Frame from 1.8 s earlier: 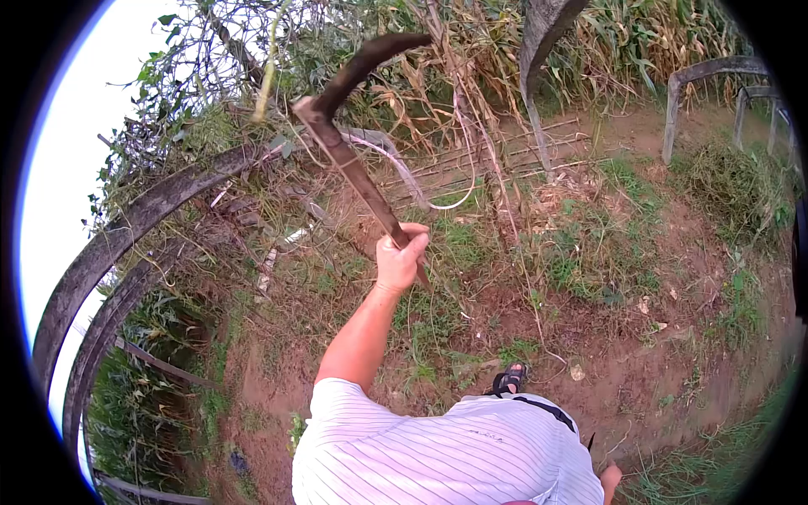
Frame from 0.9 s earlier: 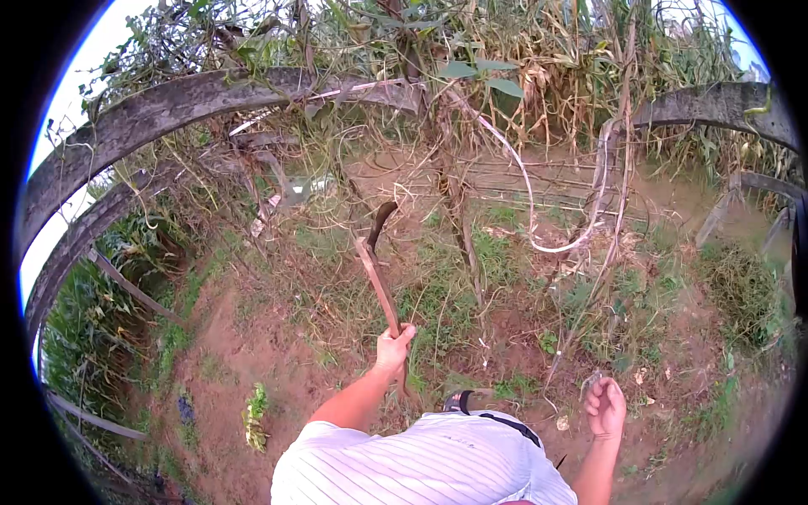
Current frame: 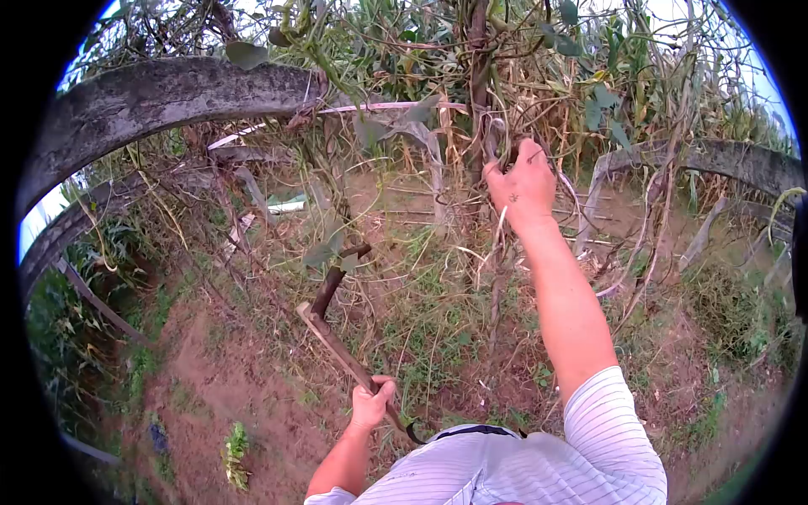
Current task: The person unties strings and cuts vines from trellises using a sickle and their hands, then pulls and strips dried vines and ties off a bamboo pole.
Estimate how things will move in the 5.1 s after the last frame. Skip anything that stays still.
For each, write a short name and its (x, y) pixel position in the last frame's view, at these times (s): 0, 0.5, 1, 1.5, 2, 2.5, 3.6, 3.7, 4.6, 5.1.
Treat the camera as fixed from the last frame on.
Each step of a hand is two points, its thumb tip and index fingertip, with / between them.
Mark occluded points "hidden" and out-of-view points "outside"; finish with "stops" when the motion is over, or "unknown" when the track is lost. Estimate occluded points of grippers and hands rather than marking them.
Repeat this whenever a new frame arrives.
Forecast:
wooden-handled sickle: (338, 347) (442, 220) (443, 210) (455, 189) (435, 177) (423, 191) (447, 200) (448, 195) (403, 199) (444, 196)
short white string: (500, 230) (526, 252) (532, 286) (547, 258) (546, 220) (545, 219) (540, 221) (538, 242) (517, 211) (520, 226)
bunch of vine stems: (508, 158) (530, 175) (527, 193) (534, 230) (524, 181) (521, 177) (515, 179) (521, 208) (503, 165) (515, 184)
left hand: (392, 384)/(394, 383) (452, 297)/(445, 295) (423, 261)/(418, 259) (445, 247)/(440, 244) (428, 250)/(419, 248) (414, 263)/(403, 262) (412, 235)/(408, 231) (417, 241)/(411, 237) (395, 264)/(388, 264) (410, 240)/(402, 243)
right hand: (492, 161)/(519, 152) (512, 177)/(524, 172) (516, 194)/(527, 188) (518, 228)/(531, 216) (513, 177)/(521, 167) (504, 181)/(519, 166) (494, 187)/(515, 173) (493, 207)/(511, 192) (482, 165)/(498, 162) (491, 181)/(500, 179)

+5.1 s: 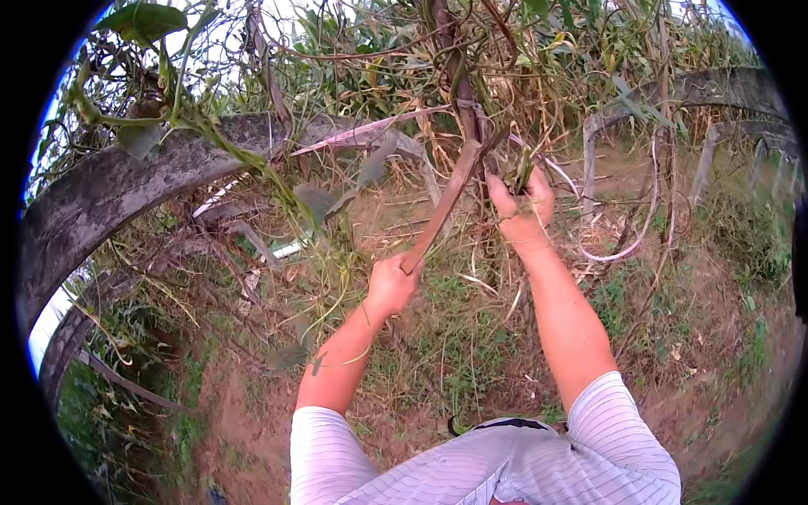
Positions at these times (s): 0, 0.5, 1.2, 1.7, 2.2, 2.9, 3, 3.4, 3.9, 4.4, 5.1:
wooden-handled sickle: (444, 206) (351, 187) (300, 208) (326, 281) (360, 318) (362, 318) (366, 323) (360, 339) (365, 330) (368, 325) (362, 328)
short white string: (537, 221) (556, 252) (661, 296) (627, 382) (556, 227) (585, 178) (589, 181) (551, 142) (544, 192) (559, 176) (522, 180)
frayed white cloth string: (480, 120) (480, 120) (480, 120) (480, 120) (480, 120) (480, 120) (480, 112) (492, 106) (500, 131) (500, 135) (474, 148)
bunch of vine stems: (519, 177) (532, 210) hidden hidden hidden hidden hidden hidden hidden hidden hidden
left hand: (421, 262)/(414, 267) (404, 277)/(400, 282) (404, 270)/(410, 271) (428, 330)/(436, 332) (450, 375)/(451, 378) (432, 364)/(436, 366) (431, 366)/(434, 368) (426, 378)/(427, 380) (444, 370)/(446, 371) (439, 365)/(443, 367) (430, 364)/(433, 365)
right hand: (493, 179)/(502, 175) (507, 216)/(517, 207) (699, 320)/(700, 311) (641, 376)/(629, 361) (561, 153)/(543, 146) (540, 99)/(524, 88) (547, 102)/(535, 94) (553, 103)/(531, 85) (500, 125)/(513, 124) (528, 89)/(519, 101) (484, 121)/(495, 114)

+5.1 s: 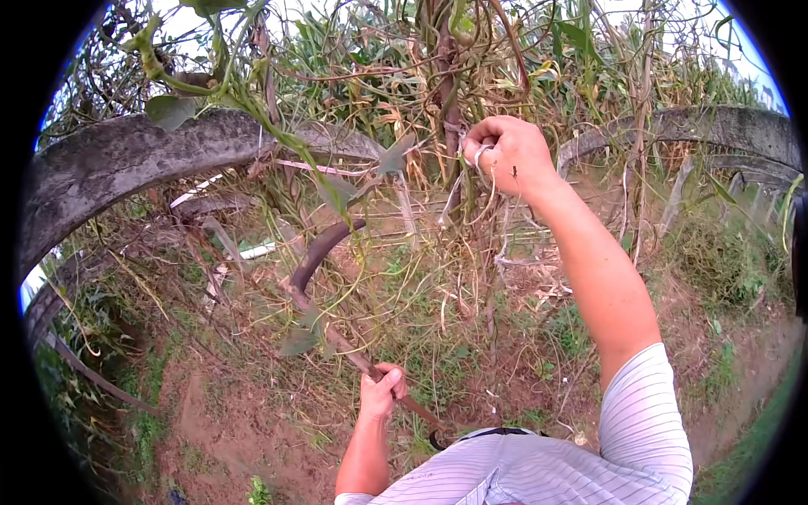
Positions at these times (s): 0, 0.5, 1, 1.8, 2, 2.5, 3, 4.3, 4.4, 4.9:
wooden-handled sickle: (332, 333) (321, 322) (299, 184) (393, 87) (398, 97) (368, 108) (360, 110) (384, 112) stops
short white string: (496, 202) (521, 206) (502, 225) (519, 263) (538, 270) (518, 263) (517, 250) (517, 233) (518, 234) (524, 234)
frayed white cloth string: (457, 170) (467, 157) (469, 146) (476, 181) (476, 181) hidden hidden (453, 154) stops
left hand: (397, 372)/(399, 374) (390, 361)/(397, 361) (389, 241)/(387, 232) (448, 153)/(439, 150) (452, 157)/(448, 155) (430, 163)/(422, 155) (425, 158)/(417, 155) (440, 158)/(435, 154) stops
right hand: (468, 146)/(478, 140) (492, 148)/(491, 147) (477, 150)/(484, 146) (523, 228)/(515, 216) (533, 263)/(526, 242) (481, 153)/(475, 143) (476, 151)/(481, 149) (485, 132)/(486, 132) (485, 134)/(488, 134) (498, 171)/(492, 168)

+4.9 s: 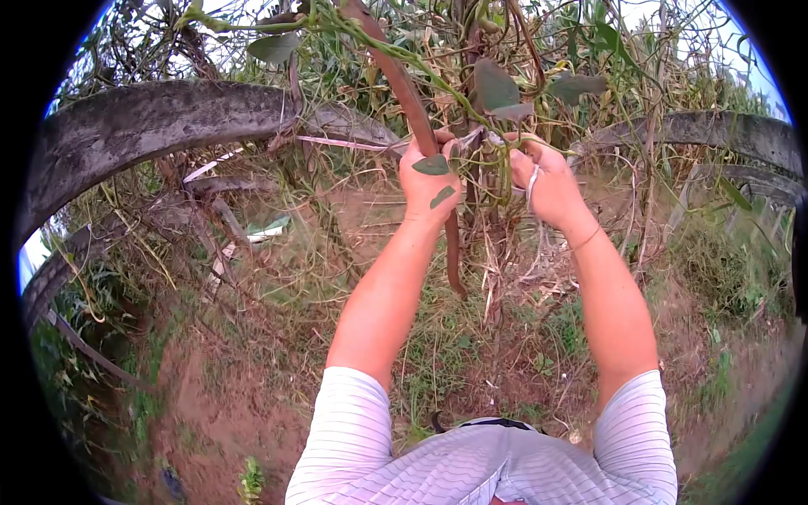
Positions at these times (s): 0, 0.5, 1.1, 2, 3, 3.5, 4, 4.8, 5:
wooden-handled sickle: (407, 98) (427, 96) (407, 97) (406, 111) (365, 110) (367, 115) (407, 107) (428, 96) (401, 95)
short white string: (534, 215) (517, 276) (521, 239) (551, 290) (492, 203) (489, 205) (477, 179) (509, 200) (535, 199)
frayed white cloth string: (473, 139) (470, 143) (466, 149) (523, 195) (430, 140) (425, 149) (446, 158) (459, 199) (465, 208)
left hand: (454, 141)/(452, 140) (472, 145)/(469, 148) (459, 153)/(457, 154) (457, 147)/(452, 150) (399, 127)/(398, 131) (403, 150)/(404, 145) (442, 153)/(436, 155) (456, 139)/(454, 140) (431, 135)/(432, 137)
right hand: (512, 154)/(506, 151) (477, 198)/(476, 190) (480, 132)/(488, 133) (569, 259)/(570, 247) (470, 119)/(474, 111) (463, 121)/(459, 105) (458, 148)/(455, 139) (511, 180)/(497, 165) (539, 152)/(529, 144)

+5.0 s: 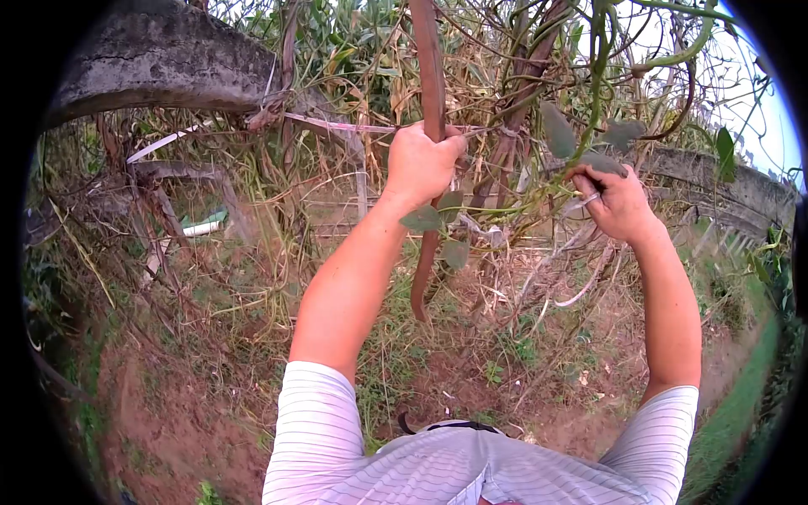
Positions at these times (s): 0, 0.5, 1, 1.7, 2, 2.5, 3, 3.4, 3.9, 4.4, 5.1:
wooden-handled sickle: (432, 88) (423, 108) (426, 107) (460, 105) (471, 106) (475, 112) (480, 110) (478, 114) (484, 120) (474, 116) (473, 116)
short white string: (568, 227) (545, 220) (519, 181) (503, 198) (538, 191) (522, 188) (532, 192) (554, 206) (594, 271) (549, 334) (569, 263)
frayed white cloth string: (486, 227) (489, 213) (484, 213) (488, 163) (499, 168) (499, 190) (508, 197) (501, 195) (536, 187) (517, 290) (537, 259)
left hand: (461, 141)/(456, 143) (447, 164)/(446, 164) (456, 161)/(450, 162) (484, 166)/(473, 161) (495, 162)/(485, 168) (498, 168)/(489, 171) (503, 166)/(489, 179) (504, 175)/(491, 182) (507, 180)/(492, 184) (503, 170)/(489, 175) (499, 176)/(490, 175)
right hand: (578, 182)/(570, 172) (526, 140)/(529, 127) (501, 126)/(505, 120) (484, 162)/(490, 157) (520, 147)/(532, 133) (511, 152)/(524, 144) (523, 152)/(541, 154) (528, 177)/(550, 172) (546, 242)/(546, 225) (506, 412)/(506, 383) (528, 140)/(531, 131)

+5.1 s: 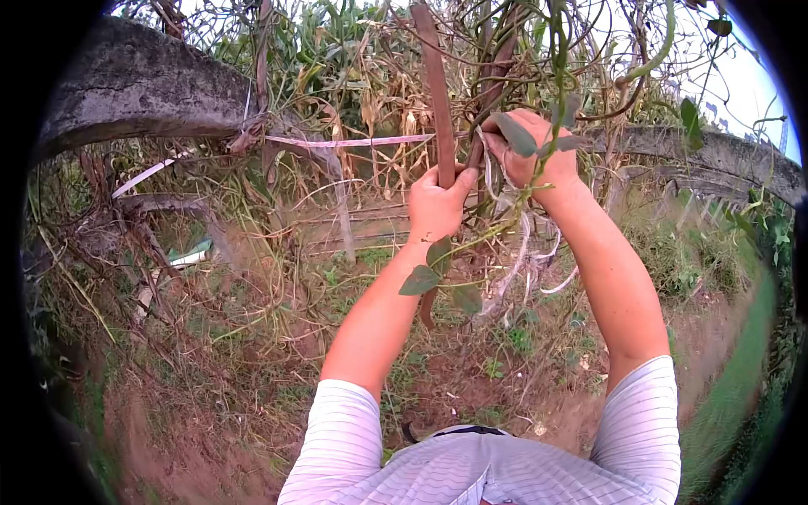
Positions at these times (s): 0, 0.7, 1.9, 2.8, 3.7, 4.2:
wooden-handled sickle: (442, 120) (448, 107) (425, 108) (234, 438) (205, 462) (205, 485)
short white string: (549, 246) (546, 220) (673, 345) (586, 438) (481, 450) (360, 421)
frayed white cloth string: (518, 246) (534, 228) (667, 325) hidden (456, 455) (370, 447)
left hand: (472, 173)/(464, 174) (474, 164)/(464, 166) (464, 161)/(454, 162) (393, 402)/(380, 384) (277, 503)/(278, 501) outside
right hand: (496, 136)/(498, 127) (504, 142)/(511, 126) (720, 362)/(711, 364) (599, 413)/(600, 424) (505, 440)/(508, 449) (397, 365)/(392, 384)

